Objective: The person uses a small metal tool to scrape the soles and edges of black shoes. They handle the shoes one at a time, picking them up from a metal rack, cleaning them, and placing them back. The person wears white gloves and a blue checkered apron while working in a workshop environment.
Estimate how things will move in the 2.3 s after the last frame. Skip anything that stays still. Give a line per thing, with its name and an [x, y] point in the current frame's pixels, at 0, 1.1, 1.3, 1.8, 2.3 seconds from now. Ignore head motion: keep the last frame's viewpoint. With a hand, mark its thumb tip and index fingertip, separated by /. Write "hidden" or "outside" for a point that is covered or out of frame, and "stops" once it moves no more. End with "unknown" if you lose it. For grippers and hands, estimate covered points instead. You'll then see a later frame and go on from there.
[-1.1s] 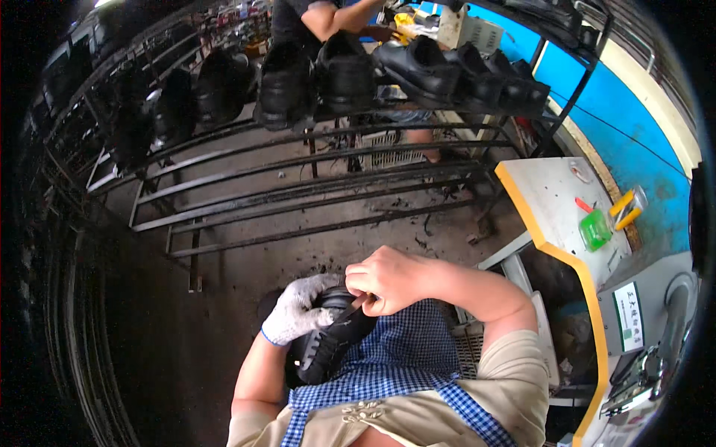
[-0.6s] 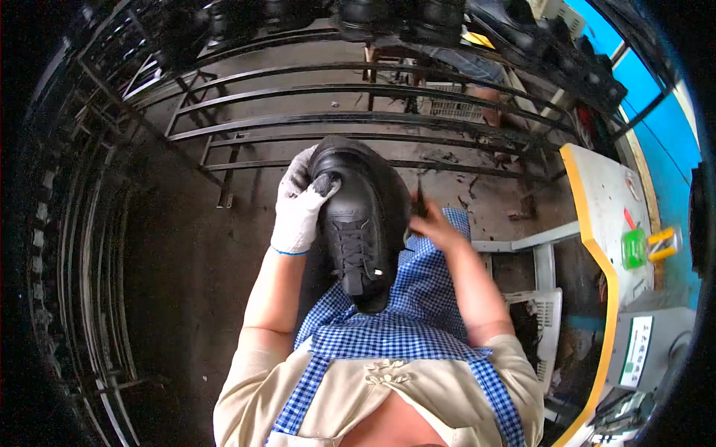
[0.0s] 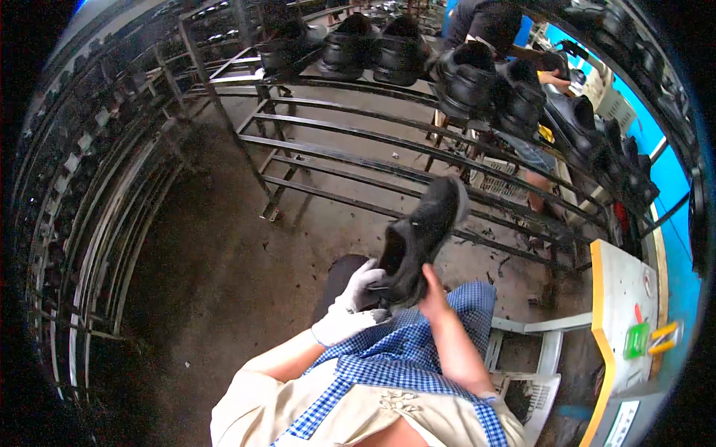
black lace-up shoe: [420, 240] [225, 50] [213, 59] stops
black lace-up shoe: [291, 48] [291, 48] [284, 41] [341, 182] [376, 202]
small metal scraping tool: hidden [436, 264] [441, 242] [390, 208] hidden
left hand: [381, 310]/[378, 272] [215, 46]/[208, 31] [256, 63]/[254, 47] [319, 183]/[314, 166] [395, 224]/[402, 204]
right hand: [420, 267]/[402, 261] [428, 251]/[421, 252] [427, 244]/[422, 245] [363, 227]/[379, 185] [415, 227]/[407, 197]

